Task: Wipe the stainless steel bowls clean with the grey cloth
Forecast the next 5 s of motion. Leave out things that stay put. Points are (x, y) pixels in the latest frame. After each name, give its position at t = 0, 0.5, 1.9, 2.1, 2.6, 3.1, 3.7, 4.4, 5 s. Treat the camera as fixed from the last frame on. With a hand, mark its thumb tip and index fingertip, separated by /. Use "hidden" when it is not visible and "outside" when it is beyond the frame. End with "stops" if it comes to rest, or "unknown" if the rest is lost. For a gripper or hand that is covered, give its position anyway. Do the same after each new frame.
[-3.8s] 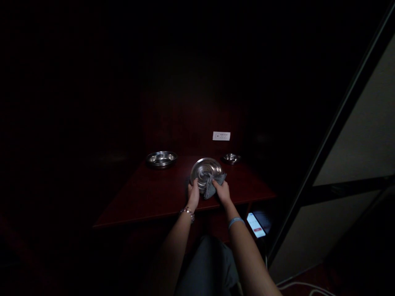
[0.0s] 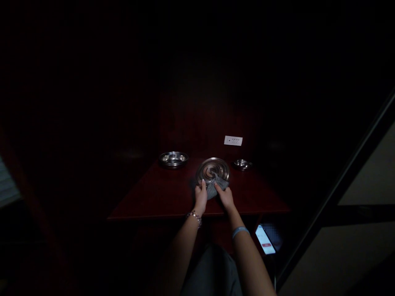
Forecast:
left hand: (204, 180)/(207, 181) (209, 179)/(209, 177) (209, 182)/(206, 178) (209, 183)/(205, 178) (207, 182)/(206, 178) (204, 180)/(206, 178) (206, 180)/(207, 178) (216, 185)/(212, 179) (209, 183)/(210, 182)
right hand: (215, 184)/(215, 185) (222, 181)/(222, 182) (216, 184)/(216, 183) (215, 184)/(216, 184) (216, 184)/(216, 185) (218, 184)/(216, 186) (217, 184)/(217, 183) (220, 183)/(221, 181) unknown

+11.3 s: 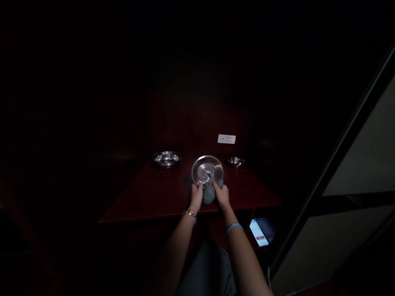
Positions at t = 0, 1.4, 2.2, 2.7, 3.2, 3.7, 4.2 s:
right hand: (212, 181)/(212, 188) (218, 179)/(222, 179) (211, 182)/(213, 182) stops

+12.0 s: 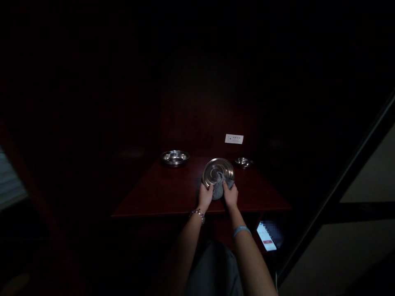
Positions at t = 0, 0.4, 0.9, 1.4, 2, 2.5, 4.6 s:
stainless steel bowl: (218, 174) (218, 174) (218, 173) (217, 173) (218, 172) (220, 176) (205, 186)
grey cloth: (220, 189) (219, 189) (218, 188) (219, 189) (220, 189) (226, 186) (228, 200)
left hand: (213, 184)/(210, 177) (212, 184)/(212, 180) (211, 182)/(211, 178) (212, 182)/(211, 178) (214, 183)/(212, 177) (210, 178)/(211, 177) (198, 186)/(199, 184)
right hand: (224, 181)/(225, 182) (225, 182)/(225, 183) (224, 181)/(224, 183) (222, 181)/(223, 182) (225, 181)/(225, 182) (232, 179)/(233, 179) unknown

